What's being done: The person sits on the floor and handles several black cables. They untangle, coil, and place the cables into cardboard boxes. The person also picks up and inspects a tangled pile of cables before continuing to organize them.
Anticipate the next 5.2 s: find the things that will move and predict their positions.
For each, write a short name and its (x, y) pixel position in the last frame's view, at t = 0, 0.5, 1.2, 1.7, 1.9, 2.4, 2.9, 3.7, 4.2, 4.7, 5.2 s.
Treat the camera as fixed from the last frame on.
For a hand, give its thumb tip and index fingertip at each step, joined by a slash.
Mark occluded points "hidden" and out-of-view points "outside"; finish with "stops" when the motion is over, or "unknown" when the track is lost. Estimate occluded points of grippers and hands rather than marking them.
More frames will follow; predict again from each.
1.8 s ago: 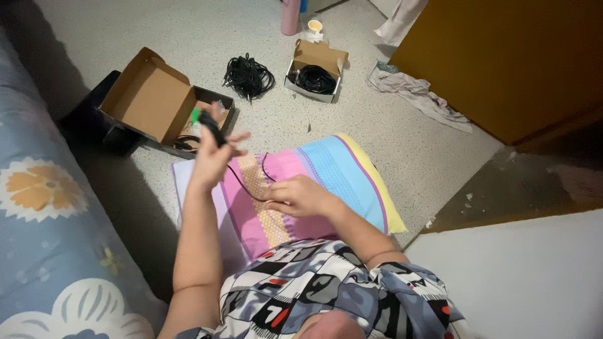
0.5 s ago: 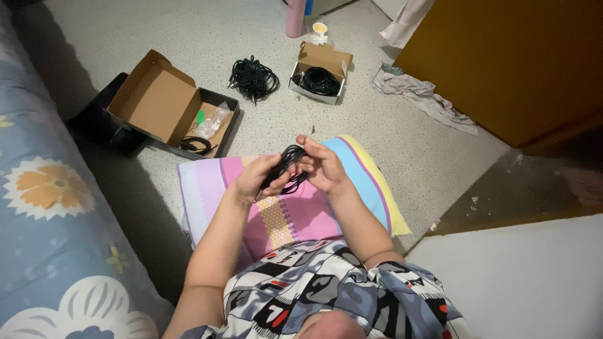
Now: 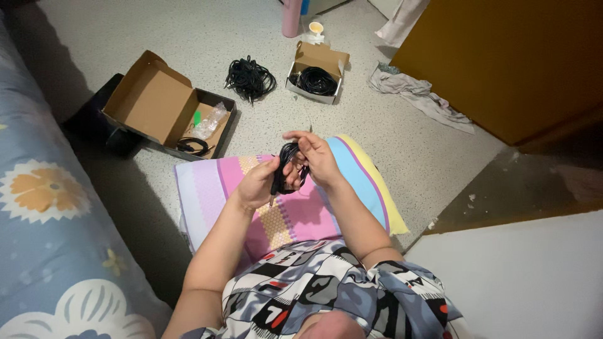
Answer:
long black coiled audio cable: (288, 168) (289, 175) (242, 149) (214, 139) (220, 137) (275, 176) (275, 176) (261, 150) (207, 136) (220, 138) (274, 181)
left hand: (274, 157)/(284, 175) (275, 164)/(290, 176) (216, 146)/(246, 125) (226, 140)/(212, 112) (234, 145)/(227, 123) (276, 188)/(283, 185) (273, 177)/(276, 176) (239, 143)/(261, 132) (182, 135)/(200, 112) (230, 135)/(227, 135) (276, 171)/(288, 175)
right hand: (303, 140)/(288, 140) (296, 156)/(281, 152) (278, 159)/(270, 151) (262, 211)/(254, 202) (267, 215)/(259, 207) (286, 178)/(285, 166) (285, 164)/(277, 166) (288, 149)/(272, 152) (279, 164)/(274, 164) (266, 202)/(268, 198) (281, 161)/(283, 155)

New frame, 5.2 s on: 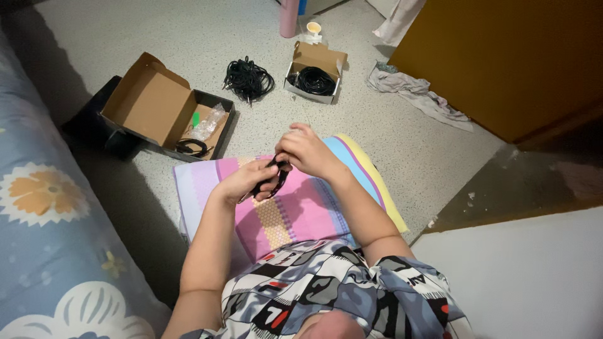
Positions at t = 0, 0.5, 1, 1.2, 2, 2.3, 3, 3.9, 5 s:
long black coiled audio cable: (272, 179) (270, 181) (235, 147) (214, 135) (201, 141) (201, 141) (203, 139) (200, 141) (206, 138)
left hand: (274, 168)/(286, 173) (265, 179)/(271, 175) (224, 149)/(225, 140) (200, 129)/(201, 122) (193, 125)/(197, 123) (195, 130)/(198, 125) (196, 129)/(193, 125) (197, 138)/(192, 133) (192, 129)/(196, 124)
right hand: (279, 158)/(282, 153) (280, 181)/(265, 165) (242, 136)/(238, 133) (223, 128)/(221, 127) (214, 140)/(216, 140) (210, 145)/(216, 142) (210, 148)/(210, 134) (202, 155)/(209, 137) (220, 142)/(217, 129)

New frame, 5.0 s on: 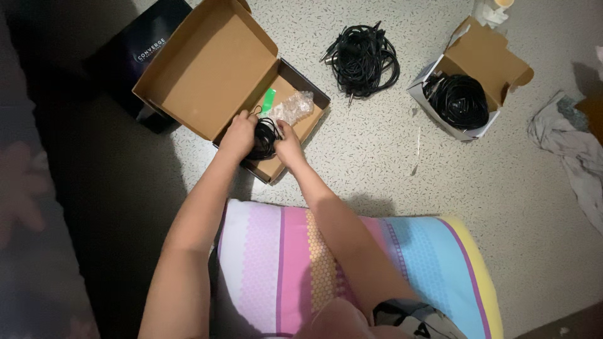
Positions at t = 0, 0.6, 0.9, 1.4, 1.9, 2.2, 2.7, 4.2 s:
long black coiled audio cable: (264, 138) (280, 130) (310, 145) (337, 163) (321, 173) (304, 158) (253, 140) (357, 170)
thin black twist tie: (256, 110) (256, 110) (256, 110) (256, 110) (256, 110) (256, 110) (256, 94) (425, 160)
left hand: (249, 129)/(257, 119) (268, 128)/(266, 120) (297, 148)/(302, 143) (327, 144)/(332, 156) (307, 159)/(325, 167) (284, 140)/(306, 143) (236, 129)/(259, 124) (349, 163)/(357, 177)
right hand: (280, 144)/(280, 122) (289, 130)/(287, 124) (319, 134)/(319, 138) (350, 148)/(344, 132) (327, 153)/(322, 142) (308, 113)/(299, 116) (260, 111)/(259, 108) (405, 168)/(403, 151)

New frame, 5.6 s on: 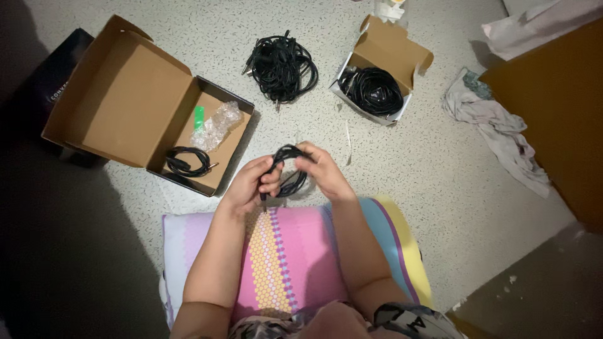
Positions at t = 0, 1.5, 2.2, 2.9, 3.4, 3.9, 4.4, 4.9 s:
long black coiled audio cable: (287, 170) (275, 156) (276, 158) (287, 168) (289, 171) stops
left hand: (268, 159)/(278, 168) (269, 156)/(268, 152) (273, 159)/(277, 158) (279, 167)/(281, 161) (285, 166)/(284, 156) (288, 169)/(281, 161) (281, 164)/(283, 164) (289, 168)/(283, 160)
right hand: (295, 162)/(290, 156) (279, 164)/(279, 159) (279, 163)/(281, 158) (284, 167)/(284, 163) (288, 160)/(291, 157) stops

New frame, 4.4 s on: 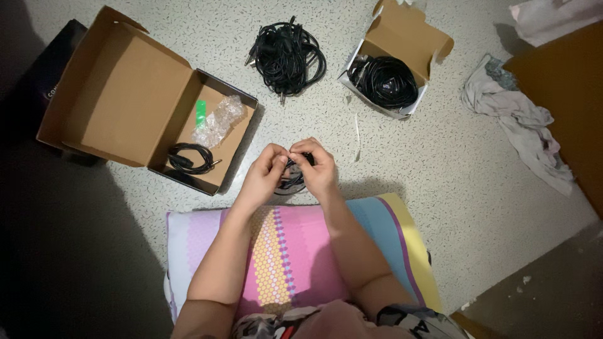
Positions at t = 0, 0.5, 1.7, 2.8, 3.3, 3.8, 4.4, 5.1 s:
long black coiled audio cable: (295, 170) (292, 170) (283, 164) (290, 169) (293, 169) (287, 169) stops

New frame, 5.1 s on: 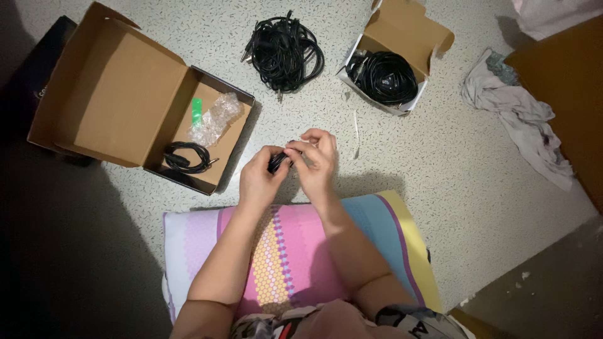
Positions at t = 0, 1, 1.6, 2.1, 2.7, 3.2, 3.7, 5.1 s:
right hand: (287, 151)/(291, 146) (287, 153)/(292, 151) (297, 157)/(294, 140) (291, 158)/(290, 153) (275, 159)/(285, 151) (284, 152)/(286, 150) (283, 154)/(287, 151) (293, 149)/(291, 147)

